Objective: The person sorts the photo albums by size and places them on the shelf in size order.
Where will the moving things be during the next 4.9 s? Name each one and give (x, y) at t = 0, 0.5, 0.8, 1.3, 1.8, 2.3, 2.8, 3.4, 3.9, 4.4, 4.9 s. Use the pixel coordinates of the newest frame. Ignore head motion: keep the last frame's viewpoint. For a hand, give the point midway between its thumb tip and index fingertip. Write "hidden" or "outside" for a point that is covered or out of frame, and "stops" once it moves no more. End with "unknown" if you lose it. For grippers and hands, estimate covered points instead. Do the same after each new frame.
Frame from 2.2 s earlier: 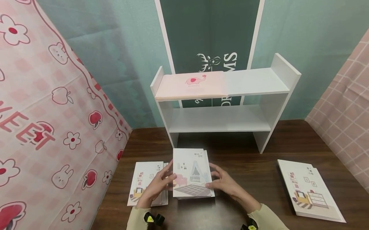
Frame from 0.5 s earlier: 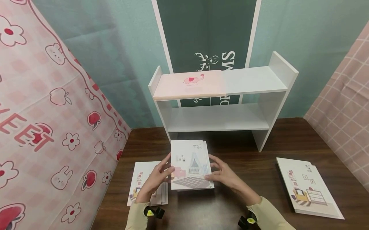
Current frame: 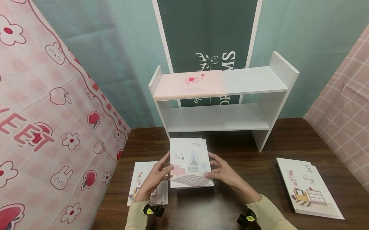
stack of white albums with blue house cover: (190, 163) (189, 161) (188, 160) (187, 158) (187, 156) (187, 153) (186, 150) (185, 147) (184, 145) stops
left hand: (175, 160) (173, 159) (172, 157) (171, 156) (171, 153) (170, 150) (170, 148) (169, 144) (168, 143) (168, 142) (171, 147)
right hand: (209, 166) (208, 164) (207, 163) (206, 161) (207, 158) (206, 156) (206, 152) (205, 150) (204, 149) (204, 150) (202, 155)

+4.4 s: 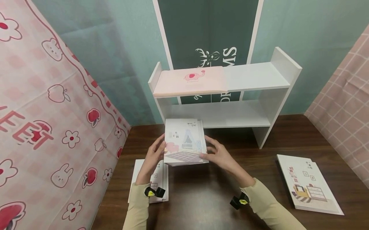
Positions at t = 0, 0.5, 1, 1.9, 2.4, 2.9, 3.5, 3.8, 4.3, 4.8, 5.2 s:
stack of white albums with blue house cover: (185, 141) (185, 140) (185, 140) (186, 138) (186, 137) (186, 135) (186, 134) (186, 132) (186, 131) stops
left hand: (168, 139) (171, 144) (179, 153) (178, 152) (178, 152) (178, 150) (177, 148) (177, 146) stops
right hand: (205, 147) (203, 152) (200, 157) (200, 154) (201, 153) (202, 150) (202, 148) (201, 147) (200, 146) stops

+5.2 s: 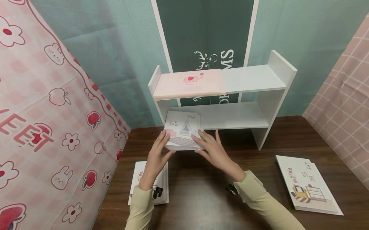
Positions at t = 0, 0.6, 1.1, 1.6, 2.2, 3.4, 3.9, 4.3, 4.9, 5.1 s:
stack of white albums with blue house cover: (184, 130) (184, 129) (183, 127) (184, 127) (184, 126) (184, 124) stops
left hand: (175, 145) (174, 143) (174, 141) (174, 140) (174, 139) (174, 136) stops

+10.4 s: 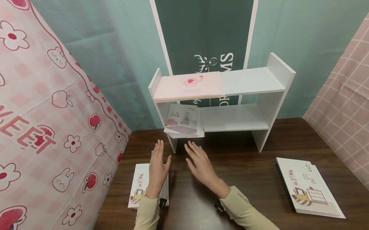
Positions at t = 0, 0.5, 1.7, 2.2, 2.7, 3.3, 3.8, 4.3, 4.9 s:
left hand: (169, 150) (168, 154) (163, 160) (160, 163) (160, 165) (157, 168) (155, 169) (153, 170) (150, 175)
right hand: (189, 154) (187, 159) (181, 167) (180, 170) (179, 173) (179, 175) (179, 176) (178, 178) (177, 182)

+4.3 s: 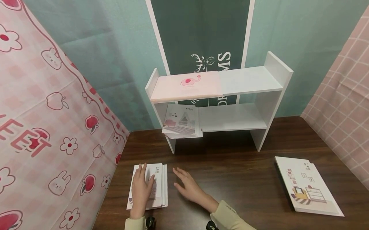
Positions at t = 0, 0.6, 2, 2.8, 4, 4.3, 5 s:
left hand: (151, 172) (149, 176) (138, 183) stops
right hand: (177, 178) (175, 183) (172, 187) (170, 189) (171, 188) stops

